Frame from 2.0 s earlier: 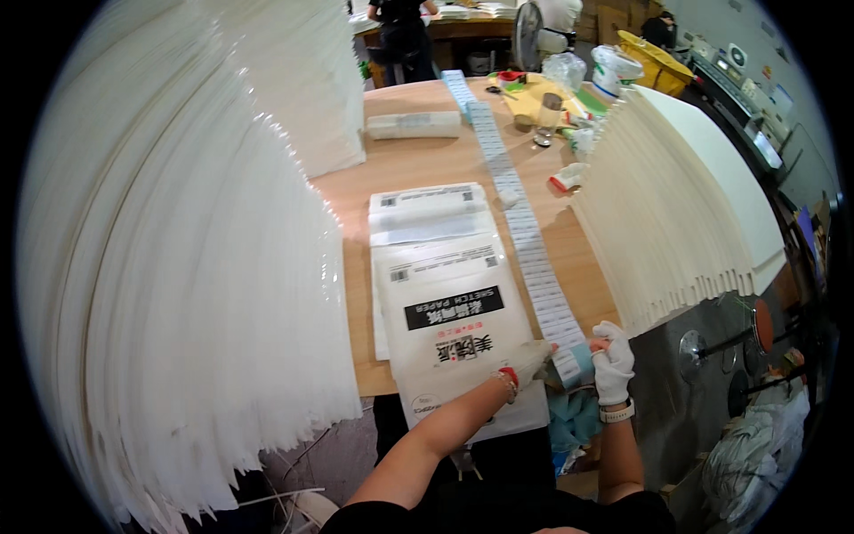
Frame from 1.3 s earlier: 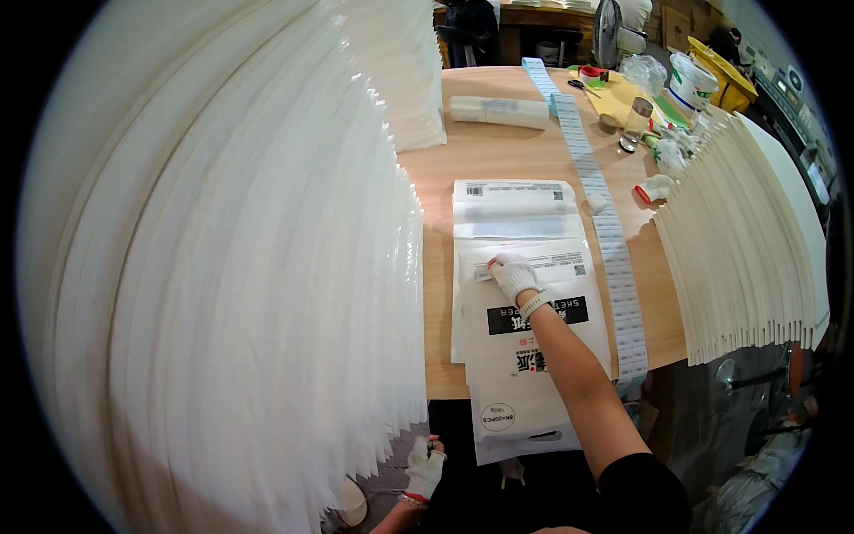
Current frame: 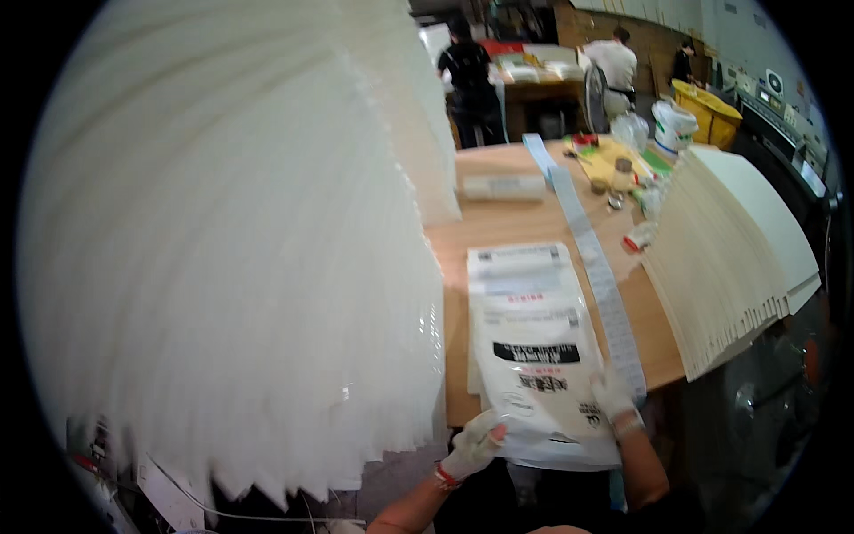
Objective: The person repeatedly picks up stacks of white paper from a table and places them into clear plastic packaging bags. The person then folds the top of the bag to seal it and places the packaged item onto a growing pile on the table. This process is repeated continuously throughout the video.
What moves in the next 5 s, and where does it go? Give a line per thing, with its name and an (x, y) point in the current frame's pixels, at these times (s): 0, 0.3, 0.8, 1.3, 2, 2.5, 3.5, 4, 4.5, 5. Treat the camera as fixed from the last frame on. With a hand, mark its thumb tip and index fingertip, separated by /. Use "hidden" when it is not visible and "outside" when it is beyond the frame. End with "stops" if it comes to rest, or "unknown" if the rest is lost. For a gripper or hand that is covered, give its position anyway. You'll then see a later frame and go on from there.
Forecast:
printed plastic sketch paper bag: (540, 374) (559, 333) hidden hidden hidden hidden hidden hidden hidden hidden
printed plastic sketch paper bag: (518, 270) (518, 270) (518, 270) (518, 270) (518, 270) (518, 270) (534, 322) (542, 274) (582, 279) (543, 359)
bundle of white paper sheets: (761, 207) (761, 207) (761, 207) (761, 207) (751, 192) (701, 347) (572, 411) (552, 300) (583, 299) (543, 359)
left hand: (508, 426)/(513, 416) (557, 488)/(558, 481) unknown
right hand: (595, 378)/(600, 368) (584, 384)/(582, 369) unknown

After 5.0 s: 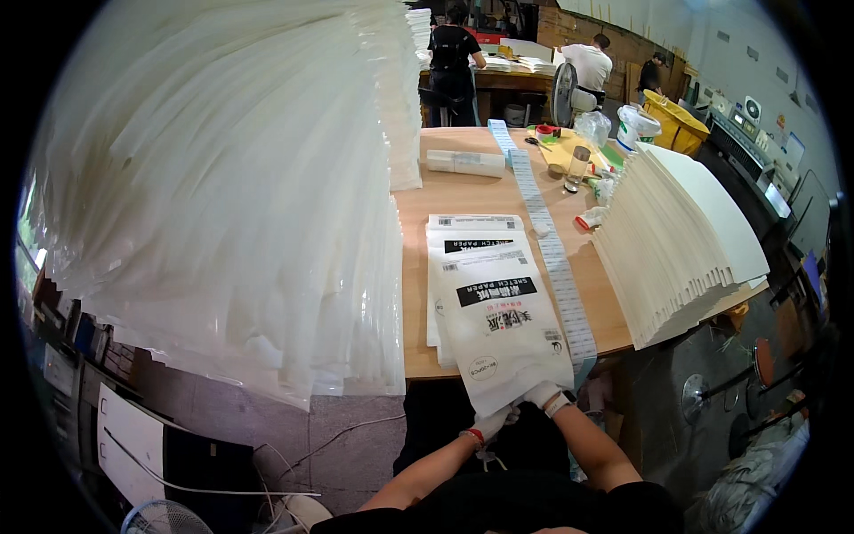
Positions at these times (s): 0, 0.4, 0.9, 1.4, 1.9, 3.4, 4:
printed plastic sketch paper bag: (500, 320) (496, 324) (496, 324) (496, 324) (496, 324) (537, 266) hidden
bundle of white paper sheets: (500, 320) (496, 324) (496, 324) (496, 324) (496, 324) (537, 266) hidden
long blue strip of labels: (551, 251) (551, 251) (557, 246) (556, 242) (559, 230) stops
left hand: (510, 401)/(515, 404) (440, 425)/(442, 427) (549, 347)/(553, 354) (572, 336)/(570, 342) (457, 410)/(439, 396) (553, 394)/(545, 383) unknown
right hand: (515, 399)/(512, 383) (548, 436)/(549, 425) (591, 345)/(591, 346) (613, 331)/(610, 326) (463, 269)/(462, 273) (550, 328)/(548, 314) outside

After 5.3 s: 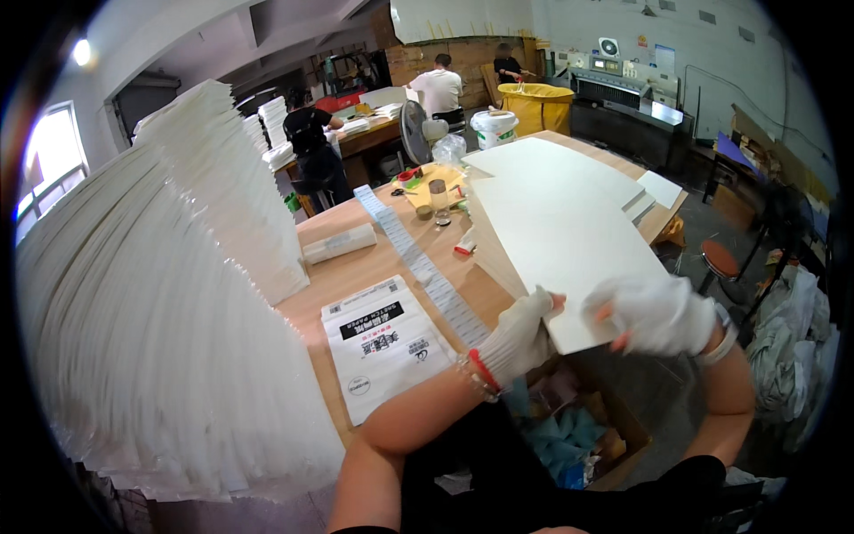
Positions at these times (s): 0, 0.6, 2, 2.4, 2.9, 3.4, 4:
printed plastic sketch paper bag: (384, 347) (384, 347) (406, 296) (415, 289) (428, 371) (417, 369) (431, 391)
bundle of white paper sheets: (560, 240) (544, 310) (436, 307) (446, 303) (433, 369) (419, 369) (431, 391)
long blue strip of labels: (420, 267) (420, 267) (420, 267) (420, 267) (420, 267) (420, 267) (445, 289)
left hand: (557, 282)/(568, 285) (474, 405)/(469, 380) (427, 384)/(414, 362) (452, 382)/(441, 376) (442, 452)/(444, 449) (422, 450)/(398, 445) (421, 488)/(417, 486)
right hand: (620, 312)/(621, 300) (528, 387)/(536, 365) (440, 328)/(449, 314) (453, 332)/(458, 318) (456, 427)/(452, 413) (437, 424)/(430, 408) (525, 378)/(535, 379)

